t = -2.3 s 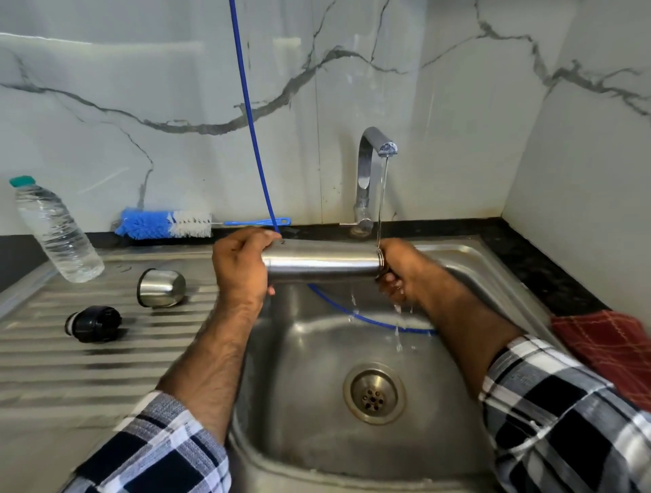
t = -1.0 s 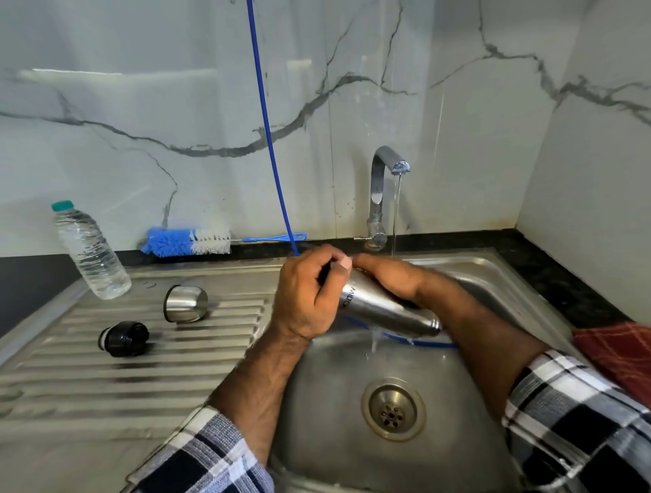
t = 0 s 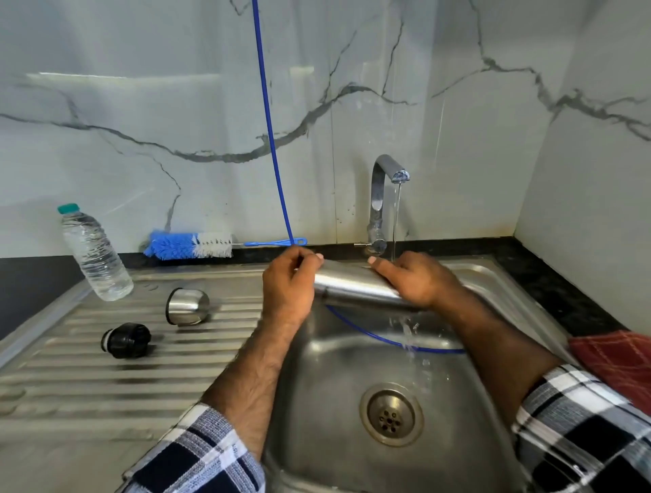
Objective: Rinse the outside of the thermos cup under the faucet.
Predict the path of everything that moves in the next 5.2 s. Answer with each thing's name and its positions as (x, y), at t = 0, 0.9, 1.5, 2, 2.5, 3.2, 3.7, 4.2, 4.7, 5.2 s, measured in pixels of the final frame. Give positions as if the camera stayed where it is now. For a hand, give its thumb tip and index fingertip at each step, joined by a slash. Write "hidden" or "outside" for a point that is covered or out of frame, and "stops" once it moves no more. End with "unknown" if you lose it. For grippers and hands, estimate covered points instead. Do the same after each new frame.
stainless steel thermos body: (364, 285) (347, 278) (373, 275) (384, 271) (384, 271) (371, 269) (383, 271) (382, 263) (374, 264) (352, 249)
left hand: (315, 251)/(319, 259) (289, 243)/(297, 251) (322, 279)/(341, 302) (327, 271)/(355, 315) (318, 244)/(313, 263) (307, 252)/(319, 274) (305, 270)/(318, 279) (308, 240)/(324, 251) (315, 249)/(323, 280) (295, 256)/(304, 269)
right hand: (369, 255)/(389, 287) (371, 260)/(378, 292) (415, 224)/(416, 234) (417, 218)/(414, 239) (362, 291)/(379, 255) (372, 243)/(383, 259) (343, 265)/(351, 264) (414, 235)/(404, 245) (412, 227)/(406, 242) (393, 216)/(390, 205)

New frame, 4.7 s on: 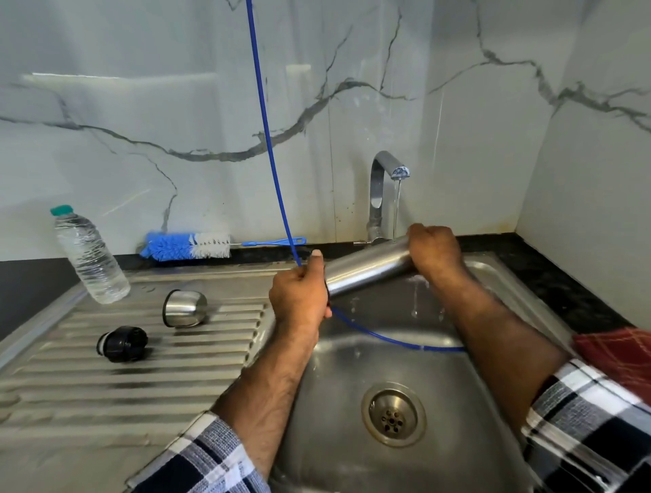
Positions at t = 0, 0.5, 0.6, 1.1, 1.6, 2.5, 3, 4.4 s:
stainless steel thermos body: (374, 262) (352, 247) (354, 249) (356, 247) (357, 243) (374, 271) (361, 261) (401, 287)
left hand: (315, 248)/(323, 279) (294, 255)/(304, 269) (296, 252)/(305, 267) (298, 257)/(307, 268) (295, 244)/(311, 267) (311, 238)/(316, 267) (307, 253)/(320, 276) (394, 312)/(395, 304)
right hand: (413, 224)/(407, 239) (394, 213)/(391, 202) (395, 211)/(388, 217) (394, 218)/(394, 202) (387, 221)/(406, 208) (401, 241)/(405, 273) (403, 207)/(402, 225) (405, 226)/(400, 237)

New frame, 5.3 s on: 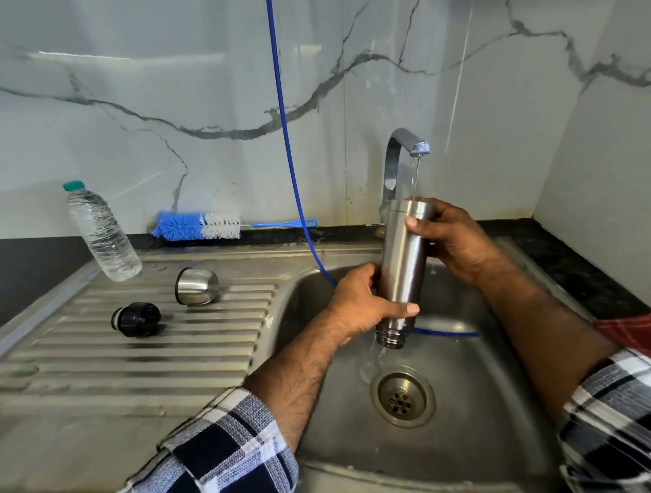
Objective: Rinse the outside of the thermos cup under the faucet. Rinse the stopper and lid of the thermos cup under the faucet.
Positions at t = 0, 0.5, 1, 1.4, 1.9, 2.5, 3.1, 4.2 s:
stainless steel thermos body: (403, 270) (378, 289) (371, 290) (364, 286) (121, 273) outside outside (59, 347)
left hand: (415, 311)/(389, 275) (392, 311)/(373, 276) (380, 310)/(369, 274) (375, 306)/(363, 274) (186, 295)/(169, 262) outside outside (85, 359)/(72, 352)
right hand: (406, 226)/(404, 209) (366, 266)/(363, 217) (365, 257)/(361, 214) (363, 255)/(361, 212) (105, 230)/(142, 165) outside outside (110, 333)/(112, 304)

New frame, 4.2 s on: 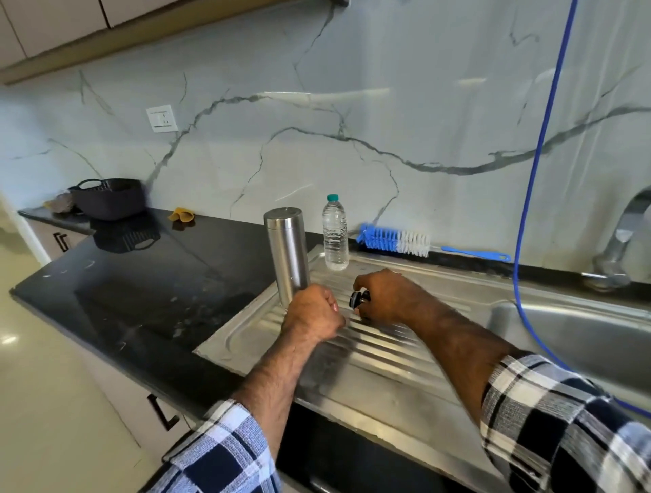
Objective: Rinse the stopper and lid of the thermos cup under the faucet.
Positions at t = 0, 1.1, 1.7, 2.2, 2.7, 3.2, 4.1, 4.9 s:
black thermos stopper: (363, 299) (616, 310) (632, 318) (625, 310) (629, 312) (639, 320) (613, 310) (638, 328)
left hand: (338, 322)/(336, 314) (639, 332)/(627, 301) (637, 325)/(635, 304) (619, 309)/(613, 303) (626, 308)/(620, 307) (648, 312)/(634, 305) (600, 289)/(603, 304) (625, 333)/(623, 327)
right hand: (356, 308)/(355, 288) (632, 292)/(635, 301) outside outside/(643, 312) outside/(647, 304) outside (637, 286)/(628, 303) outside

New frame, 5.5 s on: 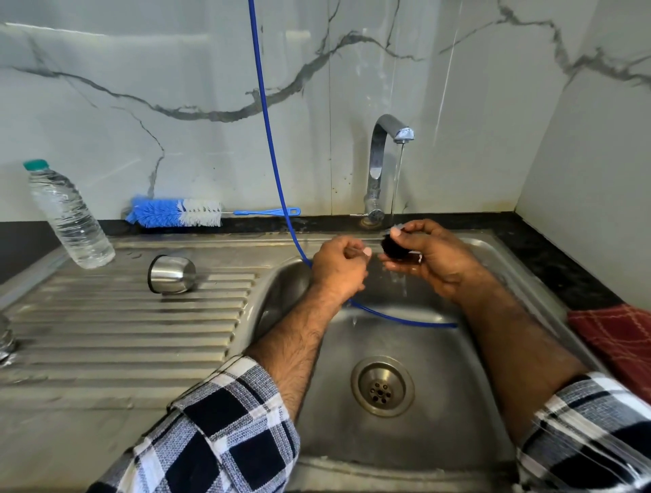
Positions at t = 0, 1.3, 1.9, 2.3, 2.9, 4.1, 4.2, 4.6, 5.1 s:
black thermos stopper: (400, 247) (389, 242) (393, 245) (384, 236) (377, 229) (372, 248) (369, 243) (370, 246) (360, 245)
left hand: (366, 252)/(365, 245) (385, 244)/(383, 229) (388, 246)/(384, 228) (379, 236)/(373, 235) (368, 238)/(364, 230) (387, 270)/(371, 237) (382, 264)/(365, 235) (379, 267)/(359, 238) (369, 263)/(357, 239)
right hand: (394, 233)/(396, 230) (392, 217)/(386, 250) (394, 218)/(394, 256) (392, 206)/(382, 236) (389, 221)/(385, 221) (387, 259)/(389, 244) (382, 253)/(392, 248) (389, 249)/(383, 232) (373, 238)/(372, 239)

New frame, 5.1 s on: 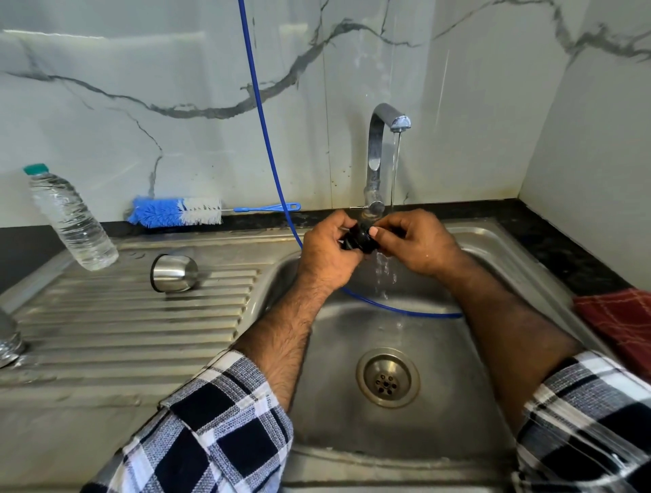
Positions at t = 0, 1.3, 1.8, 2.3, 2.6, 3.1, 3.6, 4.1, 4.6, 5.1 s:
black thermos stopper: (360, 238) (373, 240) (386, 243) (394, 244) (390, 240) (392, 235) stops
left hand: (370, 255)/(357, 231) (375, 257)/(368, 230) (386, 255)/(379, 235) (395, 254)/(388, 234) (389, 250)/(380, 229) (390, 244)/(384, 228) (365, 237)/(365, 223) (356, 235)/(356, 229) (358, 236)/(360, 231) (360, 237)/(363, 232)
right hand: (373, 230)/(372, 231) (386, 227)/(392, 228) (396, 232)/(396, 224) (401, 227)/(402, 215) (397, 223)/(399, 210) (400, 216)/(397, 202) (398, 242)/(405, 204) (401, 243)/(409, 203) (406, 240)/(415, 201) (405, 240)/(414, 200)

